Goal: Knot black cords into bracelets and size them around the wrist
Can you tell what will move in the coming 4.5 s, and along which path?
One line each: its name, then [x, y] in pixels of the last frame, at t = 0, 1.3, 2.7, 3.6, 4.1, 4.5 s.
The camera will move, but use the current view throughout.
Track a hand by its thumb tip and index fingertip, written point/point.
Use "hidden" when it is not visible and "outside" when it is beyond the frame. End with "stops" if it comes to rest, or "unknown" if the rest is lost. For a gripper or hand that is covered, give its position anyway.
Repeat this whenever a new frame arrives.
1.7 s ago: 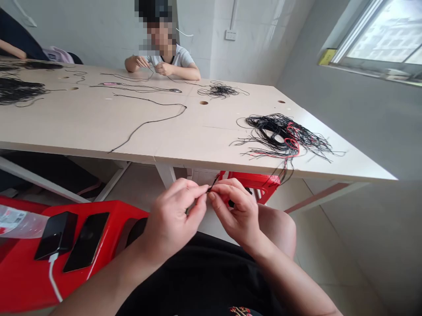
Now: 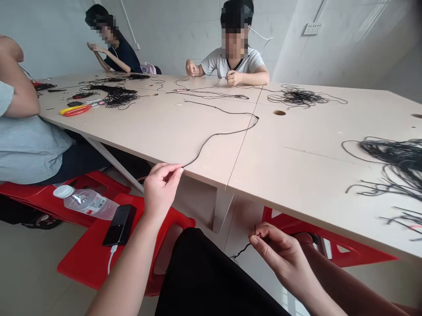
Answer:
black braided cord: [249, 244] [296, 291] outside outside outside outside
left hand: [181, 169]/[183, 166] [281, 291]/[288, 281] outside outside outside outside
right hand: [252, 239]/[255, 246] [317, 306]/[310, 288] outside outside outside outside

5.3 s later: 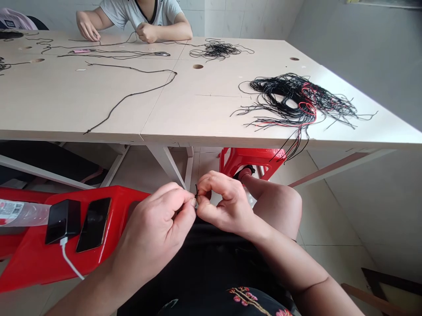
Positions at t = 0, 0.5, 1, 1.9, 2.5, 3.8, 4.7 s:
left hand: [188, 200]/[191, 214] [190, 197]/[183, 214] [189, 200]/[187, 215] [192, 195]/[189, 209] [194, 203]/[196, 210] [189, 202]/[192, 202] [191, 195]/[189, 204]
right hand: [203, 198]/[205, 205] [199, 198]/[201, 201] [201, 196]/[196, 201] [203, 196]/[199, 200] [203, 202]/[197, 201] [201, 197]/[197, 198] [205, 202]/[202, 187]

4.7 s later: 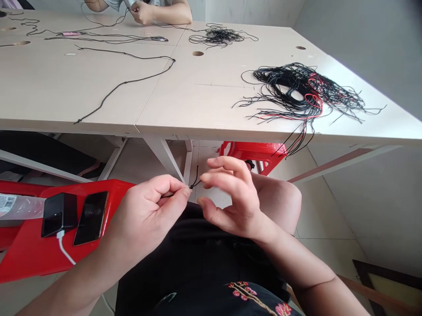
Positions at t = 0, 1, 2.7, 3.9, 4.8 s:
black braided cord: [192, 186] [195, 186] [157, 136] [156, 150] [169, 185]
left hand: [189, 190]/[187, 199] [189, 191]/[192, 199] outside [14, 161]/outside [175, 190]/[183, 191]

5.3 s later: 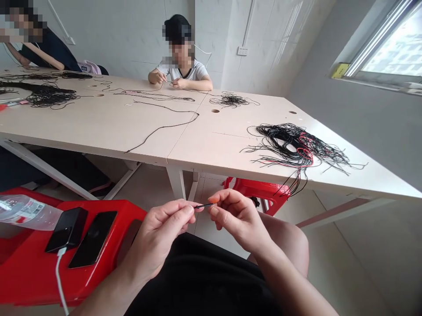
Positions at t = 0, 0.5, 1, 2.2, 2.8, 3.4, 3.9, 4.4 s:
black braided cord: [201, 205] [204, 204] [204, 205] [210, 208] [209, 215] [208, 212] [208, 214] [210, 216]
left hand: [196, 209]/[201, 210] [203, 205]/[204, 207] [201, 209]/[204, 215] [203, 213]/[206, 219] [204, 218]/[202, 232] [203, 218]/[200, 229] [202, 220]/[199, 230] [205, 221]/[201, 234]
right hand: [210, 209]/[212, 204] [202, 215]/[204, 210] [208, 207]/[206, 208] [213, 215]/[210, 216] [211, 217]/[209, 222] [213, 217]/[212, 221] [210, 217]/[211, 219] [215, 218]/[213, 224]

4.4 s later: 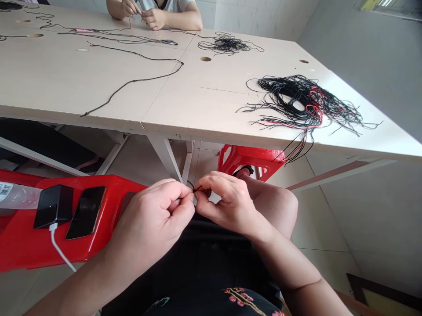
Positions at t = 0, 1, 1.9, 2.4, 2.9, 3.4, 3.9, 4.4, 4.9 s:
black braided cord: [194, 190] [196, 193] [194, 199] [192, 202] [195, 198] [196, 191] [197, 197] [198, 190] hidden
left hand: [188, 196]/[184, 211] [193, 195]/[184, 214] [191, 208]/[189, 229] [186, 202]/[184, 221] [186, 197]/[188, 214] [191, 191]/[188, 206] [195, 198]/[191, 217] [193, 191]/[194, 206] [200, 204]/[195, 221]
right hand: [201, 192]/[197, 199] [204, 192]/[201, 201] [203, 210]/[194, 212] [197, 206]/[191, 204] [200, 197]/[199, 204] [205, 203]/[195, 199] [204, 196]/[197, 202] [207, 194]/[202, 175] [207, 203]/[200, 202]

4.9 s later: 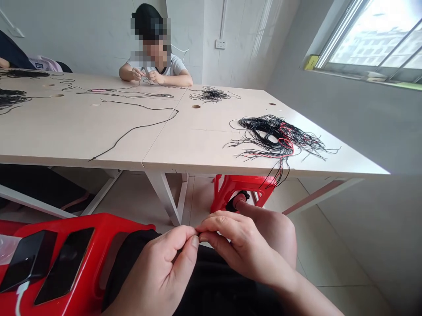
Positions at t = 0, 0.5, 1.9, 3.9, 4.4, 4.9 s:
black braided cord: hidden hidden [195, 199] [226, 212] [204, 209] [204, 213]
left hand: [198, 239]/[194, 259] [199, 240]/[188, 268] unknown
right hand: [204, 237]/[197, 237] [208, 246]/[198, 245] [244, 191]/[244, 207] [265, 188]/[271, 212] [223, 200]/[224, 219] [210, 224]/[205, 223]

